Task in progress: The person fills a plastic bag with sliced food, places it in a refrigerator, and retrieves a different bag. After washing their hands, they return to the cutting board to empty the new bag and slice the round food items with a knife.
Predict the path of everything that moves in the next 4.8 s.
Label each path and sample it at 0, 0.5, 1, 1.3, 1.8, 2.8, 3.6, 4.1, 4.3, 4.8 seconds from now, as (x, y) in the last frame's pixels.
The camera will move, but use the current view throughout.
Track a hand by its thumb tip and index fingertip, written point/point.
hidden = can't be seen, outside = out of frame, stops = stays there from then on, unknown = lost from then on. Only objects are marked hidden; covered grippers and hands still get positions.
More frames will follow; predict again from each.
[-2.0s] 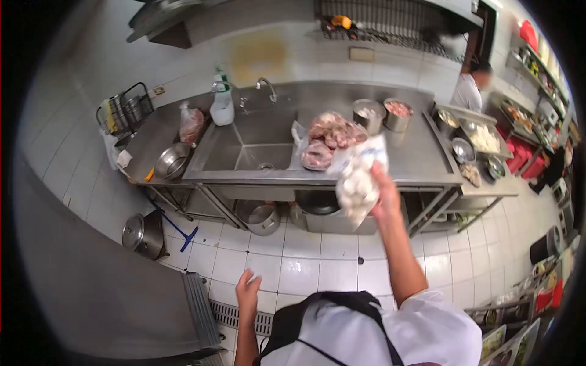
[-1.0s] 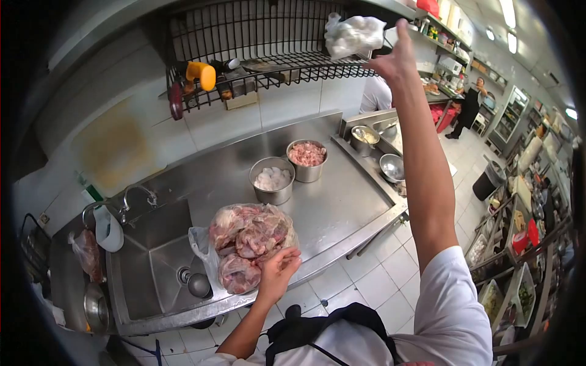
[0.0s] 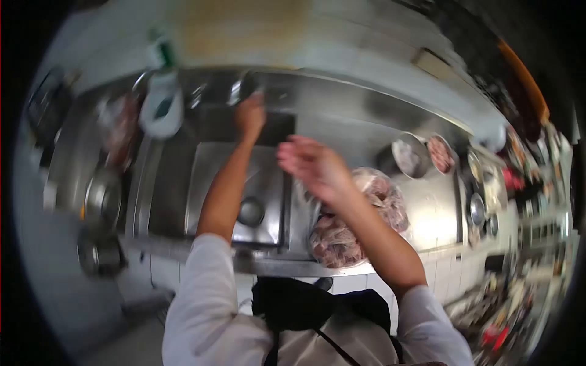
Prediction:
left hand: (259, 97)/(250, 96) (226, 126)/(243, 124) (237, 142)/(251, 142) (243, 133)/(255, 134) (249, 98)/(249, 101) (471, 292)/(470, 288) (496, 299)/(496, 296) (509, 281)/(509, 279) (507, 265)/(508, 263) (525, 253)/(524, 252)
right hand: (300, 144)/(291, 138) (224, 122)/(219, 125) (228, 146)/(227, 152) (236, 144)/(236, 146) (348, 163)/(348, 152) outside (382, 357)/(379, 357) (436, 331)/(435, 335) (479, 309)/(477, 311) (470, 306)/(468, 308)

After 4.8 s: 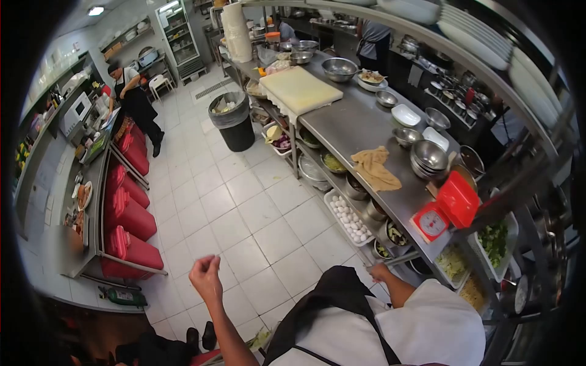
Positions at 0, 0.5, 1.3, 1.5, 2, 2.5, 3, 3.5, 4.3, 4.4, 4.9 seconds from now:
large knife with orange handle: (261, 70) (261, 70) (261, 70) (261, 70) (261, 69) (258, 69) (278, 101) (277, 92) (233, 97) (231, 102) (236, 100)
left hand: (215, 258)/(214, 259) (225, 271)/(222, 275) (192, 155)/(191, 158) (214, 107)/(214, 109) (239, 62)/(239, 63) (254, 34)/(256, 33) (273, 64)/(276, 60) (237, 78)/(238, 75) (185, 122)/(183, 123) (180, 124)/(178, 126) (198, 114)/(198, 115)
right hand: (368, 274)/(371, 274) (316, 205)/(318, 205) (250, 102)/(251, 102) (258, 83)/(259, 83) (256, 71)/(258, 68) (252, 69)/(259, 66) (271, 99)/(269, 101) (270, 87)/(267, 91) (230, 94)/(231, 95) (229, 102)/(231, 101) (230, 99)/(236, 100)

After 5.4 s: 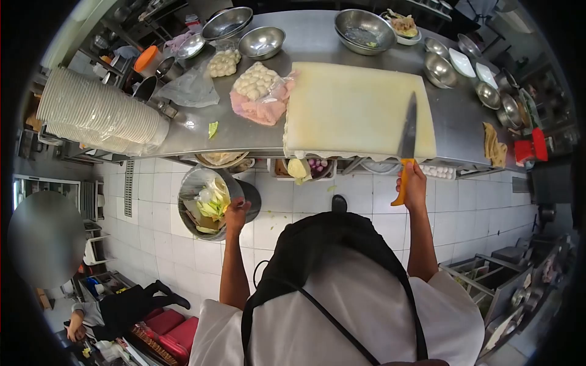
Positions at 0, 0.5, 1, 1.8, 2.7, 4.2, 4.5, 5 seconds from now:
large knife with orange handle: (407, 146) (325, 142) (225, 213) (361, 170) (360, 119) (366, 159) (364, 145) (375, 96)
clear bag of white food balls: (257, 82) (257, 82) (257, 82) (255, 82) (242, 67) (250, 91) stops
clear bag of white food balls: (223, 62) (223, 62) (223, 62) (223, 62) hidden (232, 67) (232, 74) (217, 53)
left hand: (248, 204)/(242, 199) (244, 262)/(239, 262) (231, 302)/(229, 302) (284, 106)/(273, 95) (227, 33)/(226, 36) (233, 52)/(214, 50) (226, 54)/(217, 57) (207, 41)/(203, 39)
right hand: (407, 162)/(401, 162) (337, 160)/(333, 159) (247, 211)/(241, 207) (373, 208)/(375, 192) (381, 155)/(378, 136) (364, 198)/(379, 183) (365, 184)/(380, 168) (393, 119)/(394, 112)

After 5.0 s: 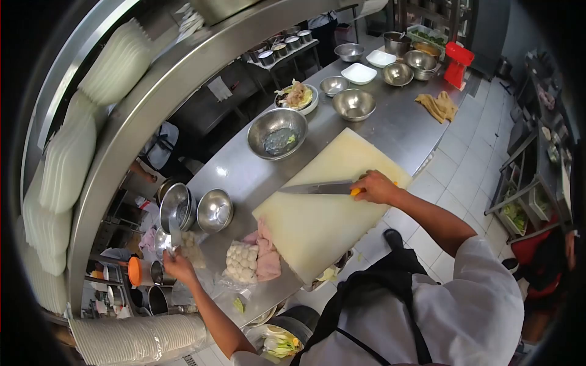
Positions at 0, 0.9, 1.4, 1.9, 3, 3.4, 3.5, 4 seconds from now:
large knife with orange handle: (331, 188) (345, 188) stops
clear bag of white food balls: (190, 247) (314, 216) stops
small steel bowl: (397, 74) (399, 83) (411, 108) (407, 110) (407, 110) (407, 110) (407, 110) (412, 110)
medium steel mixing bowl: (349, 52) (349, 52) (349, 52) (350, 50) (390, 87) (408, 146) stops
left hand: (175, 247)/(171, 247) (358, 207)/(347, 199) (374, 121)/(368, 118) (380, 114)/(374, 114) (407, 218)/(403, 219) (429, 218)/(426, 219) (434, 216)/(430, 218) (438, 172)/(431, 175)
right hand: (359, 194)/(355, 187) (409, 90)/(409, 92) (421, 99)/(419, 99) (364, 59)/(359, 51) (417, 88)/(415, 85) (434, 141)/(430, 134) (435, 129)/(432, 125) (426, 115)/(425, 116)

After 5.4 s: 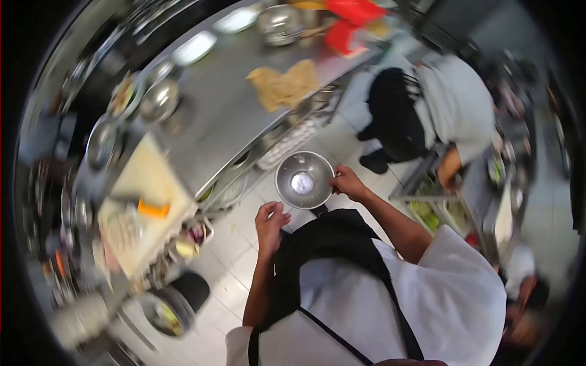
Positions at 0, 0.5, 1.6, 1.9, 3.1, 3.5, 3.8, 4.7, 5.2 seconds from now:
large knife with orange handle: (137, 207) (137, 207) (131, 208) (132, 202) (114, 235) (103, 228) (110, 194) (138, 180) (138, 180)
clear bag of white food balls: (123, 229) (123, 229) (123, 229) (121, 232) (111, 236) (111, 238) (110, 228) (113, 242) (124, 245)
small steel bowl: (305, 179) (481, 230) hidden hidden hidden hidden hidden hidden hidden
medium steel mixing bowl: (305, 180) (483, 233) hidden hidden hidden hidden hidden hidden hidden
left hand: (278, 206)/(277, 206) (267, 199)/(266, 201) (169, 265)/(159, 263) (140, 235)/(129, 227) (79, 234)/(81, 230) (87, 230)/(86, 226) (84, 232)/(86, 231) (85, 235)/(89, 236) (84, 225)/(87, 229)
right hand: (329, 183)/(333, 180) (472, 243)/(472, 238) (155, 229)/(145, 218) (143, 217)/(131, 202) (127, 247)/(118, 238) (112, 238)/(105, 230) (113, 205)/(109, 198) (93, 243)/(91, 241) (103, 245)/(103, 243)

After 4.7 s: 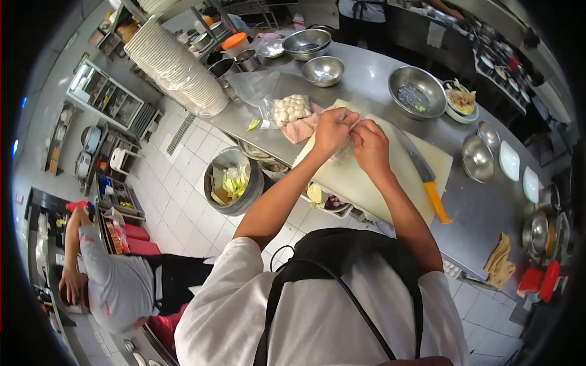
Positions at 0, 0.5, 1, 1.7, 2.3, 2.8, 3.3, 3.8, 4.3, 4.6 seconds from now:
clear bag of white food balls: (342, 146) (341, 160) (344, 153) (372, 164) (353, 148) stops
shiny steel bowl: (322, 70) (322, 70) (322, 70) (322, 70) (322, 70) (332, 72) (505, 198) (543, 234) (542, 232) hidden
round steel bowl: (477, 158) (477, 158) (477, 158) (477, 158) (477, 158) (477, 158) (477, 158) (477, 158) (487, 168) (543, 216)
left hand: (356, 117)/(354, 120) (359, 106)/(354, 111) (359, 102)/(354, 104) (378, 186)/(363, 143) (319, 147)/(306, 119) (246, 98)/(240, 94) (291, 107)/(291, 103) (342, 160)/(342, 152) (328, 179)/(327, 171) (329, 179)/(324, 167)
right hand: (353, 133)/(354, 130) (354, 149)/(361, 151) (352, 168)/(359, 170) (390, 155)/(389, 157) (334, 77)/(340, 82) (345, 84)/(345, 83) (493, 218)/(496, 220) (536, 228)/(530, 228) (488, 187)/(488, 189) (535, 226)/(530, 223)

